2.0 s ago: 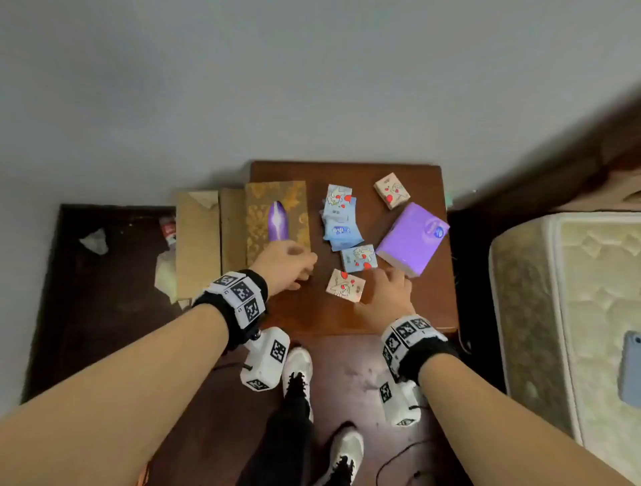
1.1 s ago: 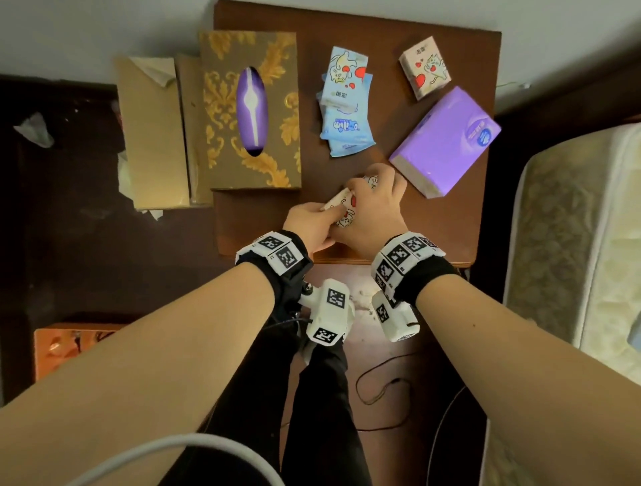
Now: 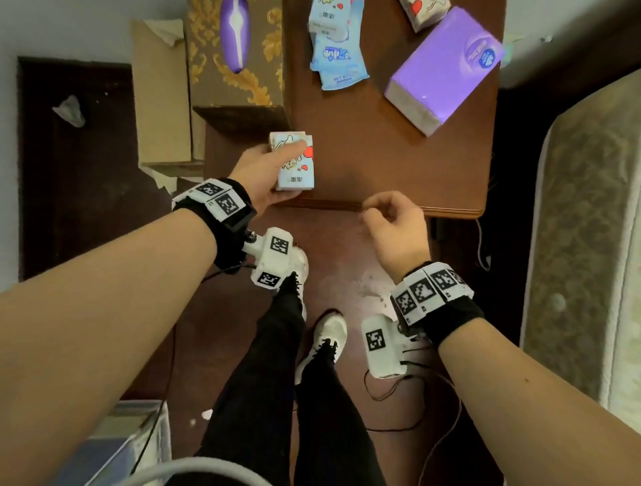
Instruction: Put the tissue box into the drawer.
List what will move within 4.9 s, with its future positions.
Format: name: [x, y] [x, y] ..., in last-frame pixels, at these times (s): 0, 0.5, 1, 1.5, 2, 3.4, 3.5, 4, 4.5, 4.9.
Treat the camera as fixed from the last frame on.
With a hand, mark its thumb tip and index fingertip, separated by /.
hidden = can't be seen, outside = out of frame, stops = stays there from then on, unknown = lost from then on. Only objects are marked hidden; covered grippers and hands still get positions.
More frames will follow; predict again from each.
pair of small cartoon tissue packs: [293, 161] [284, 158] [286, 161] [286, 166] [274, 230] [274, 249] stops
wooden nightstand drawer: hidden [338, 217] [347, 211] [340, 238] [332, 249] stops
left hand: [305, 145]/[302, 151] [283, 144]/[287, 153] [283, 151]/[288, 158] [284, 155]/[290, 163] [275, 222]/[279, 217] [250, 273]/[249, 274] [250, 272]/[249, 274] [249, 272]/[249, 275] [240, 264]/[245, 273] [218, 217]/[228, 227]
right hand: [367, 212]/[364, 208] [345, 226]/[344, 223] [332, 238]/[334, 224] [329, 306]/[335, 288] [316, 306]/[314, 303] [265, 253]/[275, 232] [264, 254]/[274, 233] [268, 250]/[286, 229] [275, 260]/[286, 233] [293, 280]/[297, 265]

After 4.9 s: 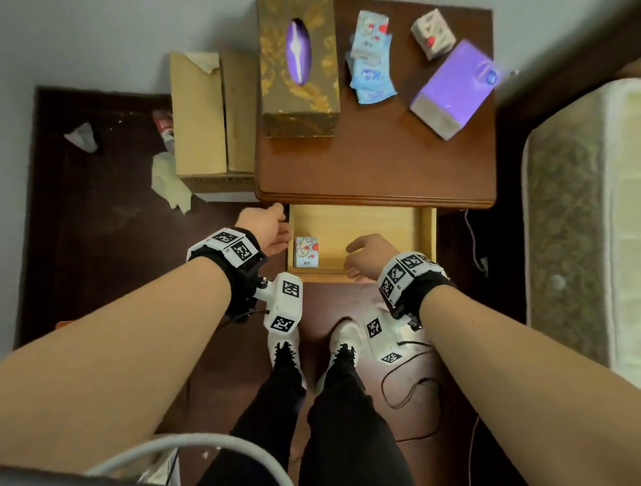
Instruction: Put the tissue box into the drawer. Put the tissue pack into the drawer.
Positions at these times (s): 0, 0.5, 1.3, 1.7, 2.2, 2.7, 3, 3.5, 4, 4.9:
small blue cartoon tissue pack: [370, 33] [370, 33] [377, 32] [383, 41] [392, 33] [392, 7] outside outside outside [312, 217]
blue wet wipe packets: [372, 76] [372, 76] [372, 76] [372, 76] [393, 77] [405, 41] outside outside [396, 13] [347, 237]
small beige cartoon tissue pack: [433, 34] [433, 34] [433, 34] [424, 30] [427, 15] [422, 23] outside outside [409, 31] [374, 231]
left hand: [282, 205]/[287, 217] [389, 58]/[384, 58] [396, 56]/[354, 35] [394, 68]/[359, 38] [393, 64]/[375, 31] [400, 35]/[381, 5] outside outside [376, 36]/[371, 8] [342, 229]/[335, 223]
right hand: [346, 263]/[344, 253] [438, 143]/[427, 140] [449, 12]/[443, 4] [428, 19]/outside [423, 21]/[449, 7] [415, 4]/[424, 20] outside/[410, 2] outside [389, 22]/[398, 25] [343, 244]/[351, 239]

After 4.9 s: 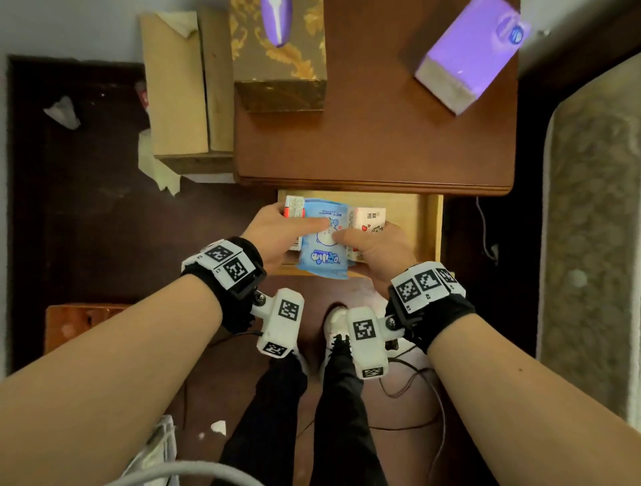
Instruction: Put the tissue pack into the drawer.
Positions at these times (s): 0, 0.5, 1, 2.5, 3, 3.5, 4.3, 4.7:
small blue cartoon tissue pack: [293, 209] [255, 244] [259, 239] [318, 237] [334, 240] [320, 207] [297, 203] [297, 200]
blue wet wipe packets: [324, 238] [356, 229] [321, 235] stops
small beige cartoon tissue pack: [368, 223] [389, 218] [344, 218] [341, 228] [355, 243] hidden hidden hidden
left hand: [328, 224]/[321, 215] [282, 237]/[264, 245] [280, 241]/[279, 245] [322, 214]/[329, 224] [352, 230]/[344, 231] [285, 246]/[282, 246] [285, 262]/[279, 259] [285, 261]/[279, 258]
right hand: [330, 240]/[340, 233] [358, 227]/[373, 225] [326, 233]/[336, 230] [337, 238]/[346, 222] [330, 255]/[344, 249] [317, 215]/[337, 193] [297, 205]/[308, 206] [295, 201]/[305, 201]

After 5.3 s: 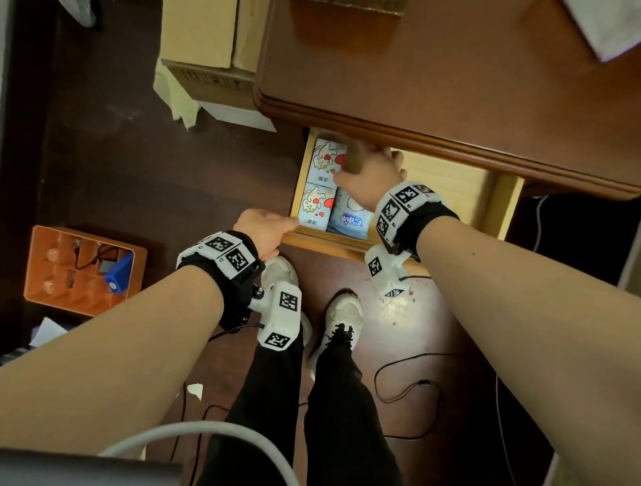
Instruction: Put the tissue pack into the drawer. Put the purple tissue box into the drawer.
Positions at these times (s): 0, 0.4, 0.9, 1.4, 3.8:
purple soft tissue pack: [606, 24] [606, 24] [606, 24] outside [357, 138]
left hand: [298, 216]/[288, 220] [393, 132]/[378, 149] outside outside [308, 226]/[294, 228]
right hand: [334, 174]/[348, 147] [477, 179]/[469, 178] outside outside [390, 162]/[403, 143]

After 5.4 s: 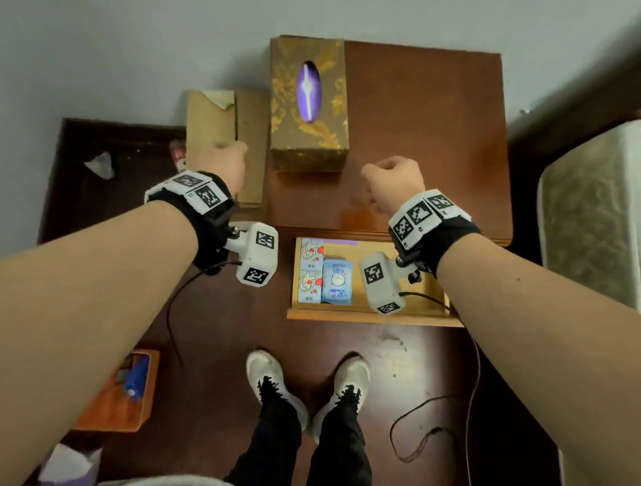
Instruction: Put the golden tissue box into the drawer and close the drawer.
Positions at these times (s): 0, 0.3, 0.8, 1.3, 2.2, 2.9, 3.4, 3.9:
golden patterned tissue box: [309, 102] [309, 100] [319, 102] [395, 181] [452, 316] [418, 276] [425, 274] [427, 273]
left hand: [244, 150]/[242, 157] [287, 105]/[277, 111] [290, 119]/[275, 102] [386, 177]/[369, 168] [445, 309]/[425, 313] [406, 272]/[407, 276] [411, 275]/[415, 274] [411, 278]/[412, 271]
right hand: [358, 168]/[365, 173] [302, 104]/[346, 128] [317, 114]/[334, 143] [410, 213]/[419, 224] [484, 323]/[467, 344] [437, 279]/[434, 297] [446, 268]/[442, 292] [448, 267]/[443, 285]

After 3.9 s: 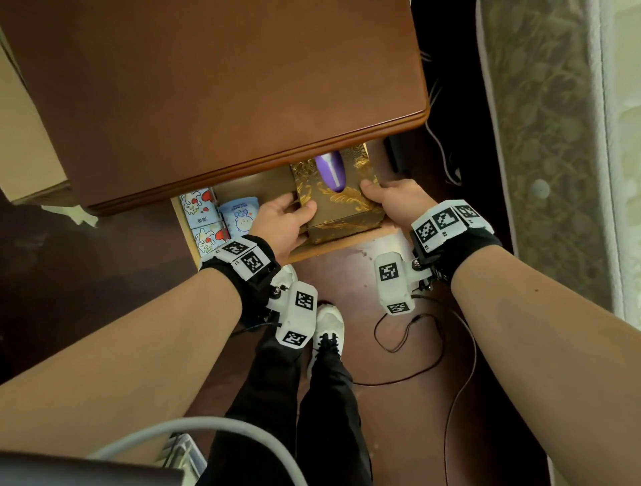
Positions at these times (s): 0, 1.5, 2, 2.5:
wooden nightstand drawer: [282, 212] [282, 212] [282, 212] [275, 173]
left hand: [315, 206]/[317, 196] [280, 246]/[272, 238] [246, 283]/[250, 279] [217, 216]/[215, 204]
right hand: [354, 179]/[364, 198] [402, 233]/[415, 229] [357, 254]/[355, 249] [332, 185]/[334, 175]

